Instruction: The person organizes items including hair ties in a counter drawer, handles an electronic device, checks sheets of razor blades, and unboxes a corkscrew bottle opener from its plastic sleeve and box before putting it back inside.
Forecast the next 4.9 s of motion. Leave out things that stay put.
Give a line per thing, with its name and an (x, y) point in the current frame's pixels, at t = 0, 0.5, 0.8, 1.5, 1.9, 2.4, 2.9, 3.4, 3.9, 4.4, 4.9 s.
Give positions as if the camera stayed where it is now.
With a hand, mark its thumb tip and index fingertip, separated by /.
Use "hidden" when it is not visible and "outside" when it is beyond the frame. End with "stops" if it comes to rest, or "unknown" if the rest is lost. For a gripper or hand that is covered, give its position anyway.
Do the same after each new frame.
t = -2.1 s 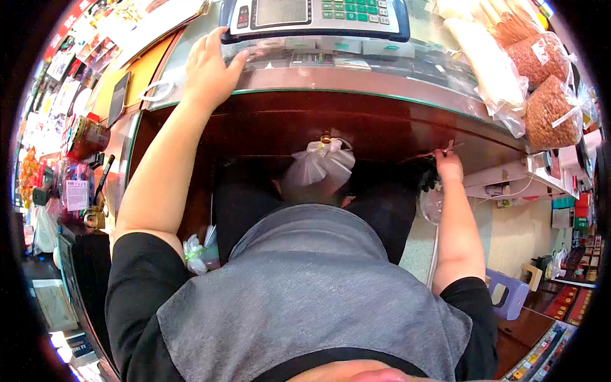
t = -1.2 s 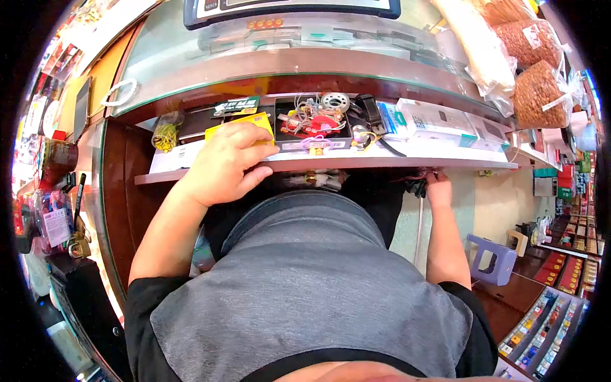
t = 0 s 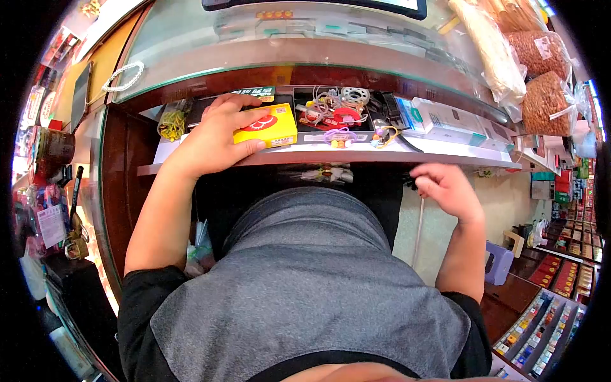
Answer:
bunch of pastel hair ties: (325, 103) (325, 103) (325, 103) (325, 103) (325, 103) (325, 103) (370, 114) (396, 116) (379, 111) (359, 110) (355, 105)
thick red hair tie: (345, 116) (345, 116) (345, 116) (345, 116) (345, 116) (343, 115) (389, 110) (416, 102) (399, 116) (388, 109) hidden
yellow beaded hair tie: (385, 136) (385, 136) (383, 138) (383, 142) (393, 115) (397, 119) (401, 122) (425, 115) (410, 128) (395, 118) hidden
left hand: (253, 146)/(264, 111) (262, 143)/(269, 107) (260, 148)/(268, 111) (287, 132)/(277, 120) (298, 134)/(299, 113) (299, 129)/(300, 110) (323, 116)/(333, 100) (337, 119)/(336, 114) (361, 108)/(365, 111) (352, 115)/(352, 108) (357, 108)/(362, 103)
right hand: (421, 181)/(419, 179) (397, 127)/(403, 131) (397, 136)/(401, 137) (393, 146)/(397, 140) (405, 119)/(406, 119) (350, 121)/(350, 111) (409, 101)/(394, 97) (426, 88)/(414, 92) (406, 104)/(392, 82) (396, 110)/(382, 90) (362, 103)/(360, 99)

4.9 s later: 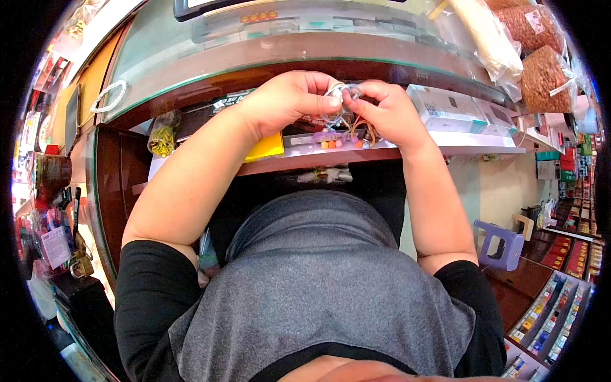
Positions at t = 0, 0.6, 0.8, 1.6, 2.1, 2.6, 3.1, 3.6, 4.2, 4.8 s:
bunch of pastel hair ties: (341, 103) (346, 104) (338, 101) (337, 102) (337, 103) (339, 95) (335, 102) (324, 107) (326, 103) (330, 93)
thick red hair tie: hidden hidden hidden hidden (364, 119) (358, 115) (353, 111) (347, 107) hidden hidden
purple beaded hair tie: (329, 138) (329, 138) (329, 138) (351, 125) (340, 102) (343, 94) hidden hidden hidden hidden
yellow beaded hair tie: hidden hidden hidden hidden hidden (349, 119) (332, 115) hidden hidden hidden
left hand: (340, 106)/(347, 100) (343, 98)/(345, 98) (351, 111)/(345, 107) (338, 105)/(337, 107) (335, 109)/(334, 110) (343, 105)/(342, 103) (337, 106)/(338, 106) (331, 120)/(321, 126) (334, 115)/(330, 120) (339, 98)/(335, 107)
right hand: (347, 100)/(346, 96) (352, 108)/(352, 104) (342, 106)/(349, 95) (358, 120)/(359, 116) (359, 112)/(364, 106) (358, 120)/(358, 112) (357, 112)/(364, 100) (354, 117)/(353, 110) (348, 114)/(347, 107) (373, 104)/(372, 107)

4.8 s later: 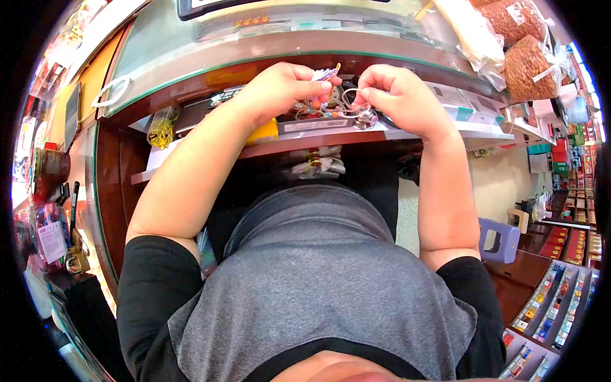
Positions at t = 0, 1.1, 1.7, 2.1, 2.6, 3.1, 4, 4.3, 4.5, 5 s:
bunch of pastel hair ties: (323, 84) (328, 90) (324, 96) (281, 96) (280, 88) (277, 92) (277, 87) (274, 90) (270, 84) (269, 89)
left hand: (331, 88)/(328, 98) (334, 95)/(336, 95) (326, 106)/(329, 103) (284, 107)/(289, 102) (289, 96)/(287, 93) (280, 97)/(286, 94) (272, 85)/(279, 86) (276, 90)/(281, 89) (269, 89)/(276, 85) (271, 88)/(275, 87)
right hand: (362, 92)/(361, 95) (377, 107)/(383, 107) (348, 92)/(350, 93) (338, 103)/(337, 96) (313, 101)/(313, 96) (310, 98)/(314, 91) (319, 99)/(297, 99) (304, 88)/(283, 91) (315, 79)/(307, 83) (319, 109)/(321, 105)

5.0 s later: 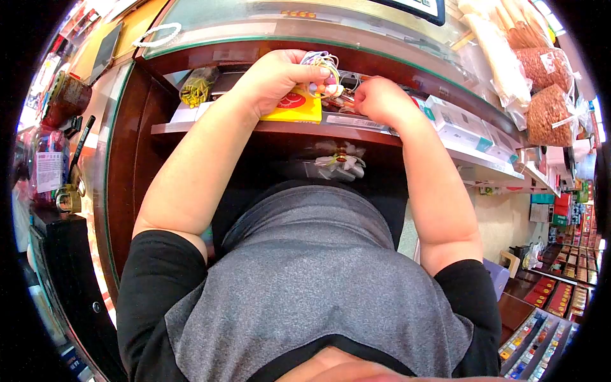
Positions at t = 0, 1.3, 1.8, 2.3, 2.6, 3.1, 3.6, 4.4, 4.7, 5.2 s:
left hand: (326, 73)/(328, 74) (326, 68)/(327, 71) (325, 81)/(328, 74) (316, 74)/(323, 73) (328, 79)/(329, 74) (328, 80)/(331, 74) (318, 80)/(327, 74) (329, 79)/(330, 75) (327, 75)/(331, 73) (330, 89)/(329, 76)
right hand: (358, 107)/(359, 104) (344, 75)/(348, 75) (356, 68)/(358, 70) (342, 104)/(344, 96) (371, 113)/(365, 109) (357, 83)/(359, 89) (347, 103)/(351, 95) (393, 69)/(379, 72) (346, 85)/(341, 97) (360, 81)/(357, 86)

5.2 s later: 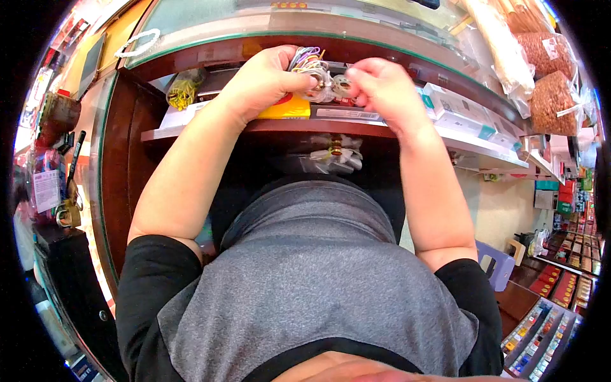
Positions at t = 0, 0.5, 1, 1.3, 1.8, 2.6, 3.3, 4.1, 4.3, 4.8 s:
bunch of pastel hair ties: (311, 74) (310, 73) (311, 73) (310, 73) (316, 73) (294, 70) stops
small white tape roll: (344, 88) (344, 88) (344, 88) (344, 88) (344, 88) (344, 88) (352, 97) (453, 25) (434, 33) (438, 38)
left hand: (317, 82)/(316, 68) (315, 76)/(316, 68) (314, 74)/(316, 68) (314, 74)/(313, 69) (319, 73)/(318, 66) (277, 66)/(294, 53) stops
right hand: (349, 71)/(348, 77) (367, 100)/(366, 96) (374, 105)/(369, 97) (381, 96)/(382, 94) (328, 76)/(330, 78) (377, 110)/(383, 111) (350, 116)/(350, 95) (460, 39)/(458, 25) (433, 49)/(434, 39) (342, 107)/(350, 92)

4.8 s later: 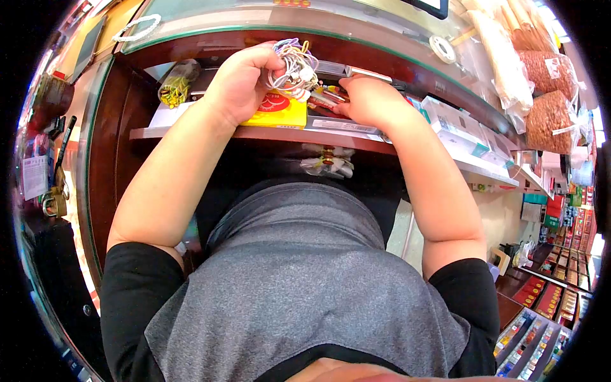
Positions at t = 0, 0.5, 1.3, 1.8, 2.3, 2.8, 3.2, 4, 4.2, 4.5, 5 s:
red battery packs: (327, 99) (330, 108) (331, 107) (329, 104) (331, 106) (334, 103) (339, 104) (349, 103) (352, 101) (367, 101) (473, 79)
left hand: (273, 62)/(291, 50) (276, 61)/(295, 48) (275, 62)/(291, 49) (276, 61)/(295, 47) (275, 62)/(292, 50) (276, 63)/(294, 50) (275, 63)/(294, 51) (281, 60)/(283, 61) (277, 60)/(295, 51) (282, 58)/(287, 58) (278, 60)/(292, 49)
right hand: (339, 110)/(347, 95) (346, 108)/(344, 94) (344, 107)/(342, 89) (336, 115)/(338, 90) (338, 120)/(335, 84) (340, 115)/(333, 76) (349, 107)/(343, 79) (369, 98)/(370, 90) (372, 97)/(374, 88) (379, 95)/(379, 81) (478, 77)/(481, 65)

